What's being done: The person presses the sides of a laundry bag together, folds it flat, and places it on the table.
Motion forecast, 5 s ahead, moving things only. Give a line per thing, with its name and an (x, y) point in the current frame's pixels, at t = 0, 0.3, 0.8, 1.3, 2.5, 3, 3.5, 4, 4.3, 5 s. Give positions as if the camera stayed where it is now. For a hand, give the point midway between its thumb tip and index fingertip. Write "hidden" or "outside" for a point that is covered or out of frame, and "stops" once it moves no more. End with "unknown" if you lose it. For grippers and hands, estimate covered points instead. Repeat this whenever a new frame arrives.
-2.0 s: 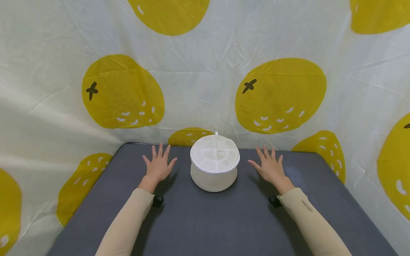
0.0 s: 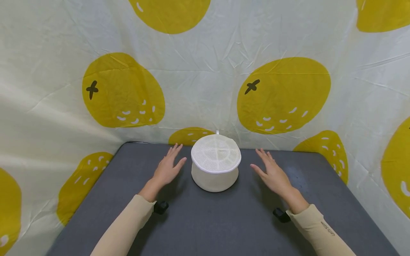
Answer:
left hand: (188, 152) (190, 152) (192, 152) (193, 151) (197, 153) (198, 154) (197, 155) (197, 156) stops
right hand: (258, 159) (255, 158) (250, 156) (246, 155) (241, 155) (241, 155) (240, 157) (240, 159) stops

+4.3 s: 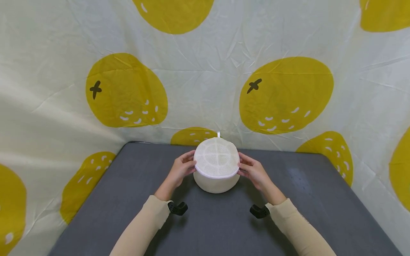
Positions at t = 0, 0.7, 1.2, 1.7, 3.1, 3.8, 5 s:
left hand: (200, 157) (199, 158) (199, 159) (199, 159) (199, 163) (199, 165) (199, 168)
right hand: (242, 159) (240, 160) (240, 161) (239, 162) (239, 165) (238, 166) (238, 169)

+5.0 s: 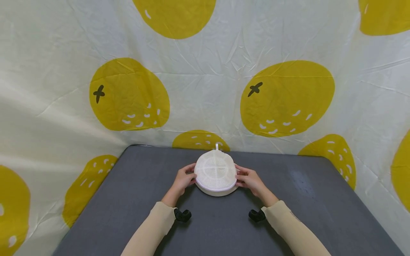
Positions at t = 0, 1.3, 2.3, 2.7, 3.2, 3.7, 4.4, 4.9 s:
left hand: (200, 171) (201, 168) (201, 170) (201, 170) (204, 170) (204, 172) (204, 171) (208, 166)
right hand: (239, 172) (240, 169) (237, 172) (238, 172) (238, 169) (238, 170) (237, 170) (231, 169)

